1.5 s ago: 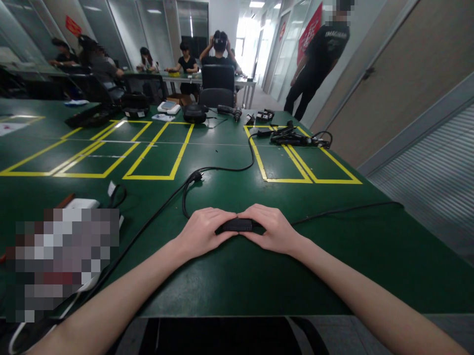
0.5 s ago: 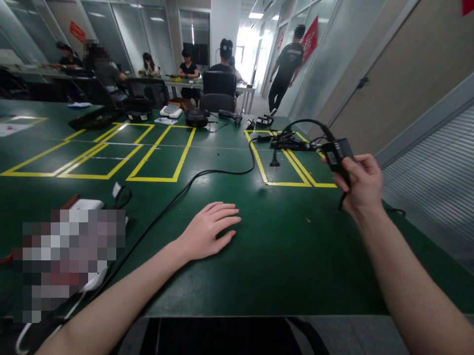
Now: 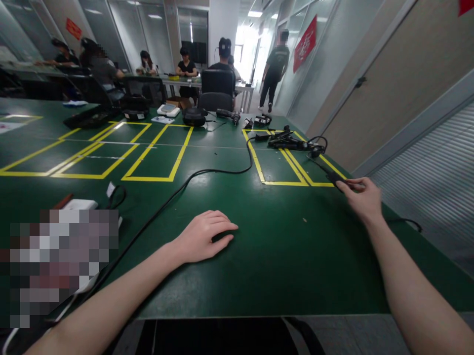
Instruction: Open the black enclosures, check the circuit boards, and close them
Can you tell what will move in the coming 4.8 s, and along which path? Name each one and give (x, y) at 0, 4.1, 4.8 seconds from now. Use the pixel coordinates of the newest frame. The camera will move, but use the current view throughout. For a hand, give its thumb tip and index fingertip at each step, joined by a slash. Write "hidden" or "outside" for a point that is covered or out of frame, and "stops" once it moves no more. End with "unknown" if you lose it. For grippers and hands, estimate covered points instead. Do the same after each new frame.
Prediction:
left hand: (232, 235)/(238, 232) (233, 239)/(235, 239) (231, 252)/(235, 221)

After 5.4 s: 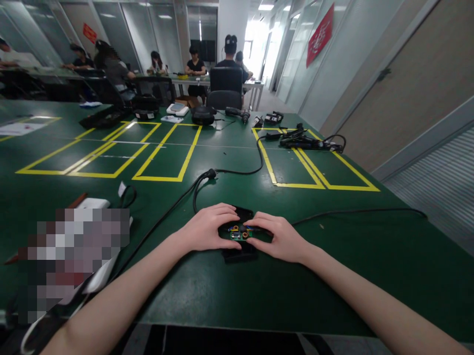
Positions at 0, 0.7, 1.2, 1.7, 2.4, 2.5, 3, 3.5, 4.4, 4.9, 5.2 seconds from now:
black enclosure base: (239, 253) (239, 253) (239, 253) (239, 253) (239, 253) (239, 253) (239, 253) (239, 253) (244, 235) stops
green circuit board with black cables: (239, 233) (239, 230) (239, 231) (236, 222) (238, 221) (237, 221) (241, 234) (241, 229) stops
left hand: (241, 249)/(241, 223) (237, 259)/(243, 225) (225, 228)/(228, 223) (219, 224)/(221, 224) (220, 220)/(222, 221) (219, 220)/(223, 221) (221, 233)/(222, 234) (221, 231)/(225, 229) (221, 226)/(223, 231) (225, 227)/(223, 234) (223, 213)/(226, 212)
right hand: (248, 238)/(243, 229) (246, 233)/(246, 228) (246, 241)/(240, 219) (247, 230)/(237, 214) (249, 219)/(249, 215) (250, 219)/(256, 222) (254, 230)/(260, 235) (252, 228)/(256, 230) (253, 238)/(259, 232) (251, 238)/(260, 234) (253, 215)/(251, 209)

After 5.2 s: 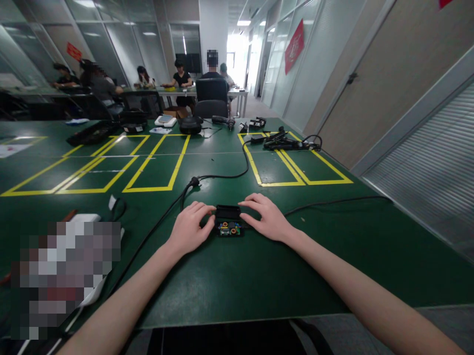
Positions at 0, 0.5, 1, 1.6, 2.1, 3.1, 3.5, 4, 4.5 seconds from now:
black enclosure lid: (228, 211) (229, 213) (229, 214) (231, 230) stops
left hand: (212, 217)/(215, 215) (216, 216)/(215, 218) (217, 218)/(216, 218) (220, 222)/(211, 233) (229, 236)/(229, 225) (230, 239)/(228, 230) (231, 238)/(227, 231) (231, 239)/(224, 231) (234, 241)/(227, 233)
right hand: (240, 216)/(239, 211) (240, 216)/(239, 211) (239, 217)/(237, 210) (239, 240)/(238, 233) (237, 238)/(234, 227) stops

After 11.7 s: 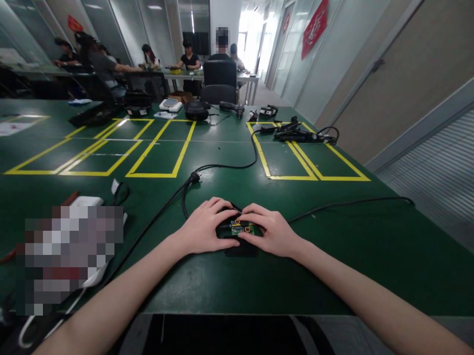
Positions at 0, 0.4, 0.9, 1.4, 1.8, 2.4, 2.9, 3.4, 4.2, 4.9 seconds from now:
black enclosure lid: (236, 210) (236, 210) (236, 207) (236, 199) stops
green circuit board with black cables: (241, 227) (240, 230) (241, 224) (241, 223) (240, 219) (242, 211) (242, 211) (241, 209) (242, 225) (240, 222)
left hand: (238, 244)/(239, 216) (239, 247)/(241, 221) (239, 239)/(238, 213) (234, 229)/(237, 211) (228, 219)/(230, 211) (225, 217)/(226, 202) (223, 214)/(224, 201) (222, 210)/(223, 208) (220, 225)/(221, 226) (219, 225)/(220, 228)
right hand: (240, 233)/(237, 225) (237, 237)/(234, 227) (239, 231)/(234, 215) (241, 231)/(235, 209) (241, 226)/(234, 206) (246, 226)/(239, 205) (249, 226)/(242, 197) (260, 208)/(261, 213) (258, 220)/(260, 226) (259, 224)/(261, 227)

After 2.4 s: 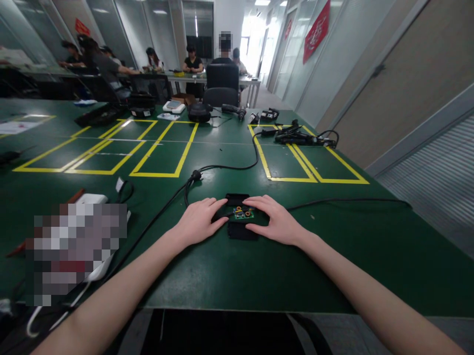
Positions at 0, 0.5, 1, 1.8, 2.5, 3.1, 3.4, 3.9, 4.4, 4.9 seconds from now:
black enclosure lid: (237, 198) (237, 198) (237, 198) (237, 198) (237, 198) (237, 198) (237, 198) (237, 198) (237, 197) (243, 207)
green circuit board with black cables: (243, 212) (243, 212) (241, 209) (242, 224) stops
left hand: (226, 217)/(226, 202) (223, 214)/(224, 201) (223, 210)/(224, 208) (220, 224)/(221, 226) (219, 224)/(220, 227) (220, 223)/(222, 224) (222, 221)/(223, 223) (226, 218)/(226, 218) (225, 216)/(229, 203) (227, 218)/(234, 217)
right hand: (246, 225)/(239, 205) (249, 226)/(242, 198) (259, 208)/(260, 213) (258, 220)/(260, 226) (259, 224)/(261, 227) (255, 224)/(259, 228) (255, 214)/(263, 225) (255, 219)/(258, 223) (253, 213)/(243, 195) (253, 213)/(245, 205)

